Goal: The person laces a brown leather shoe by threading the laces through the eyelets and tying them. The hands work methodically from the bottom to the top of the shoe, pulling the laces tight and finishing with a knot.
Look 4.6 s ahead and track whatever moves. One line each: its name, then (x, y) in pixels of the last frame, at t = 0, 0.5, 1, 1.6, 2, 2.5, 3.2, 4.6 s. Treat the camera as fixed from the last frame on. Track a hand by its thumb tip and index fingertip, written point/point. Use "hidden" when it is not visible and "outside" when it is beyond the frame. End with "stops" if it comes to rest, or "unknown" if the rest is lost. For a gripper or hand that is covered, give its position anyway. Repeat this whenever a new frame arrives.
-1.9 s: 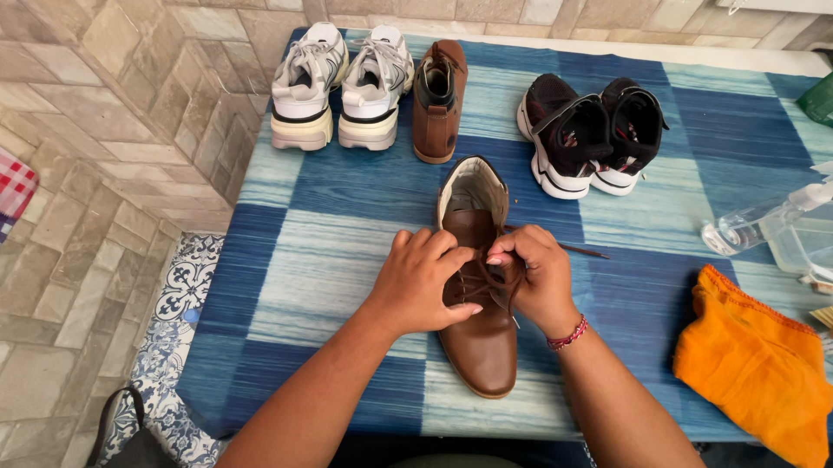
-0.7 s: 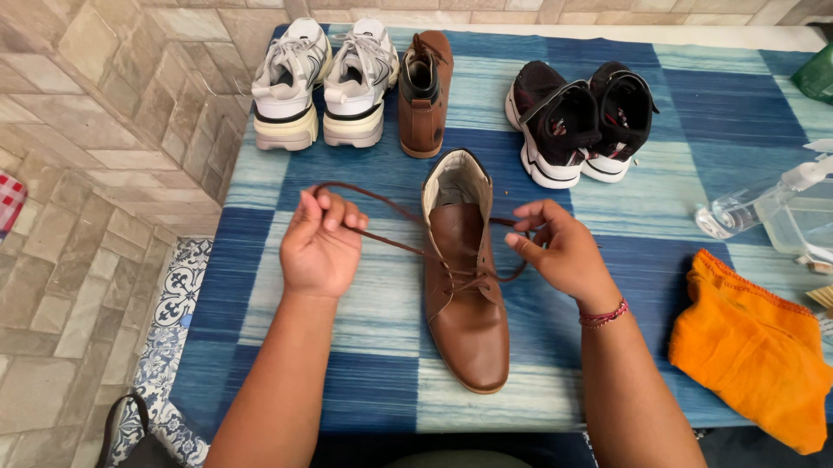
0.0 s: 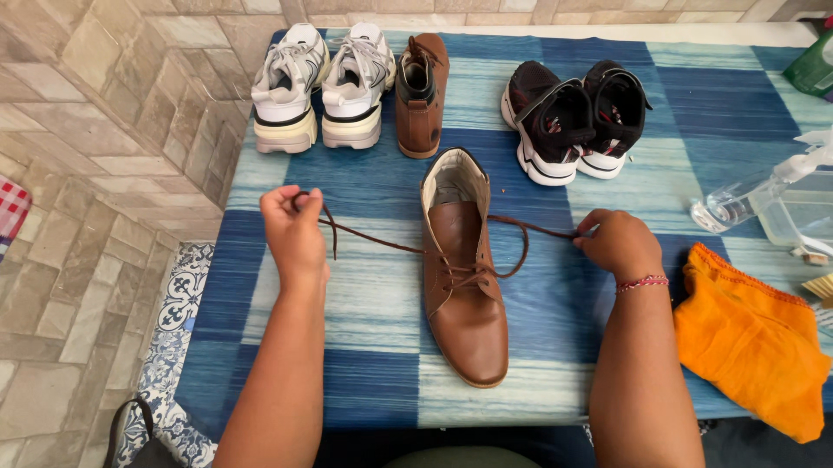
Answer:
dark brown shoelace: (458, 266) (471, 268) (481, 264) (486, 263) (482, 264) (480, 265) (478, 265) (461, 267)
left hand: (318, 191)/(294, 191) (437, 247)/(436, 227) (490, 302)/(471, 254) (467, 270)/(475, 253) (464, 261)/(469, 255) (462, 267)/(466, 260) (468, 263)/(466, 261) (429, 248)/(410, 248)
right hand: (582, 242)/(584, 235) (581, 228)/(587, 221) (594, 196)/(596, 200) (495, 259)/(503, 251) (484, 263)/(496, 251) (482, 267)/(490, 255) (477, 268)/(485, 255) (491, 253)/(492, 248)

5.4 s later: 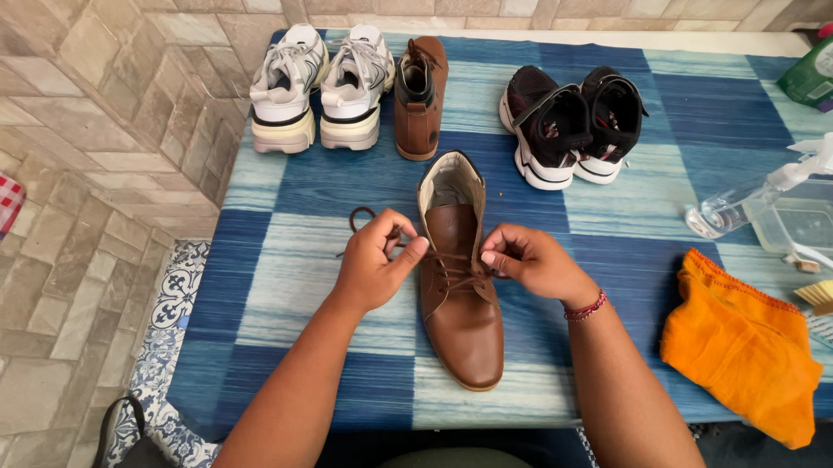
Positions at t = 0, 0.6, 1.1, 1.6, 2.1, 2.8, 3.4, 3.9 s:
left hand: (430, 245)/(411, 238) (391, 214)/(382, 223) (384, 209)/(386, 217) (411, 240)/(401, 245) (380, 210)/(385, 229) (467, 290)/(461, 257) (480, 312)/(472, 244) (485, 301)/(477, 250)

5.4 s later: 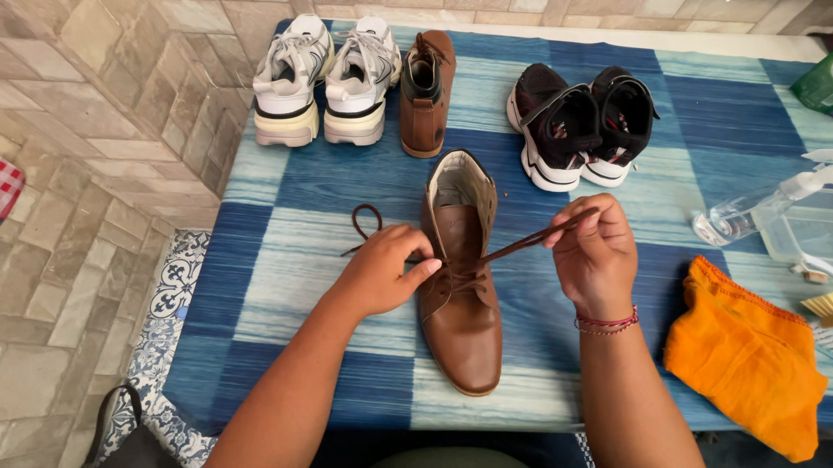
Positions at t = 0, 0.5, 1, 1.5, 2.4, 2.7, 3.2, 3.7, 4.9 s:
dark brown shoelace: (479, 264) (483, 263) (484, 259) (464, 271) (479, 249) (501, 245) (514, 249) (516, 254) (493, 262)
left hand: (436, 266)/(429, 258) (439, 270)/(430, 270) (405, 224)/(403, 241) (457, 281)/(459, 276) (380, 199)/(381, 209) (386, 201)/(382, 205) (486, 287)/(467, 260) (483, 285)/(478, 243) (477, 270)/(467, 248)
right hand: (594, 211)/(580, 215) (655, 191)/(641, 194) (676, 185)/(667, 201) (461, 289)/(466, 233) (576, 208)/(559, 230) (619, 196)/(599, 216) (686, 182)/(672, 190) (729, 197)/(716, 194) (497, 258)/(507, 269)

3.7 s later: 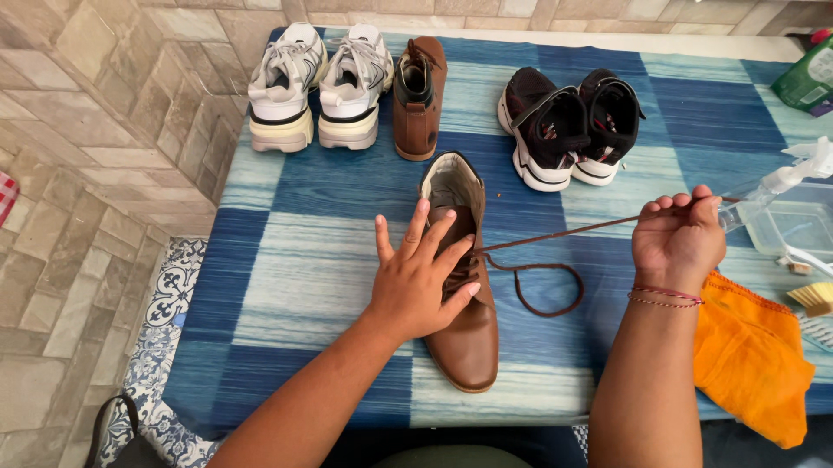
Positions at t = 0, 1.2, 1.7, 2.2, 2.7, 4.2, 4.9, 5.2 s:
dark brown shoelace: (510, 255) (487, 263) (479, 261) (472, 262) (471, 265) (465, 266) stops
left hand: (477, 286)/(472, 245) (471, 272)/(461, 250) (473, 268)/(467, 245) (461, 251)/(460, 249) (461, 259)/(463, 256) (449, 262)/(447, 251) (403, 225)/(399, 239) (450, 259)/(453, 248)
right hand: (714, 196)/(702, 193) (491, 259)/(500, 269) (480, 256)/(489, 264) (473, 252)/(485, 262) (473, 253)/(485, 264) (478, 249)/(490, 259) stops

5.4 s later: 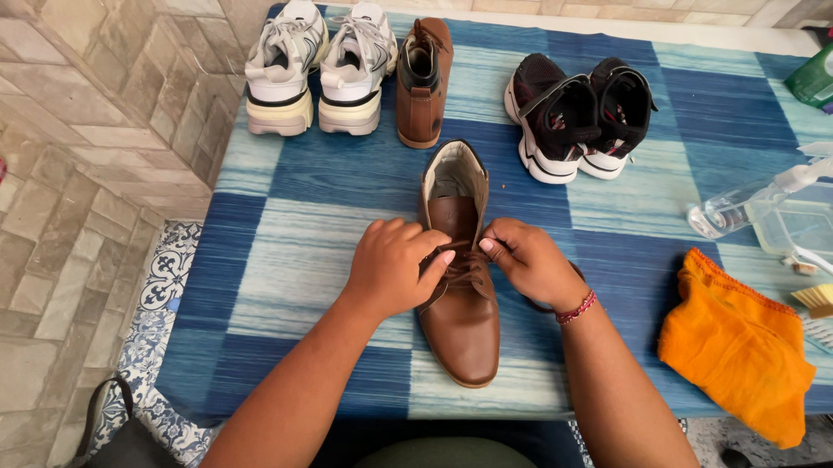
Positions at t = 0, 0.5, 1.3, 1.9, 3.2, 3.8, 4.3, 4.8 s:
left hand: (451, 256)/(445, 243) (419, 224)/(424, 240) (448, 249)/(452, 235) (450, 251)/(449, 242) (437, 238)/(432, 251) (434, 235)/(430, 254) (424, 234)/(409, 243) (407, 217)/(400, 247)
right hand: (480, 241)/(489, 254) (481, 237)/(491, 254) (467, 265)/(470, 249) (469, 250)/(469, 254) (489, 242)/(489, 256) (491, 242)/(496, 262) (521, 235)/(525, 247) (694, 175)/(665, 197)

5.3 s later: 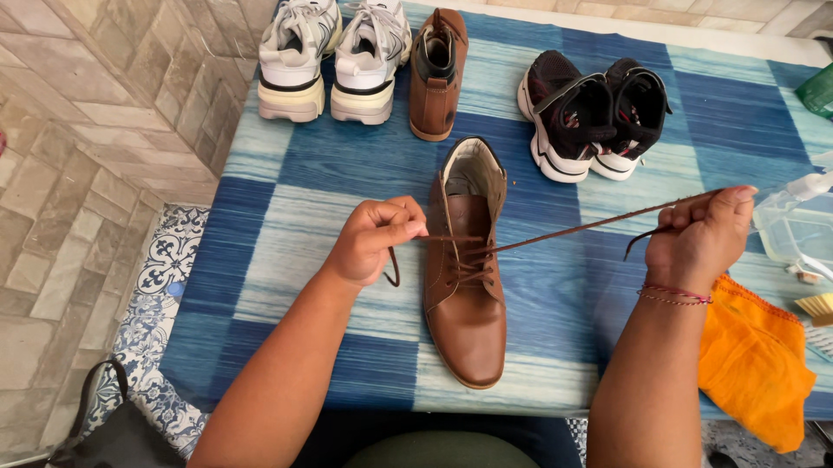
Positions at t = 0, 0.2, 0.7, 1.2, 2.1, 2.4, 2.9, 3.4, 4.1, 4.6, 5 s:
dark brown shoelace: (484, 252) (488, 252) (484, 252) (478, 255) (469, 261) (465, 265) (463, 258) (475, 257) stops
left hand: (418, 228)/(385, 246) (414, 238)/(414, 263) (374, 255)/(393, 291) (459, 236)/(446, 240) (475, 275)/(481, 245) (478, 268)/(467, 269) (468, 259)/(461, 256) (342, 163)/(351, 162) (296, 168)/(319, 163) (293, 147)/(291, 131) (405, 228)/(419, 235)
right hand: (747, 186)/(718, 208) (788, 196)/(746, 216) (832, 227)/(781, 248) (537, 222)/(532, 213) (482, 269)/(471, 268) (472, 276)/(464, 265) (480, 260)/(473, 233) (565, 213)/(547, 212) (592, 204)/(564, 220) (605, 190)/(593, 205) (547, 239)/(543, 221)

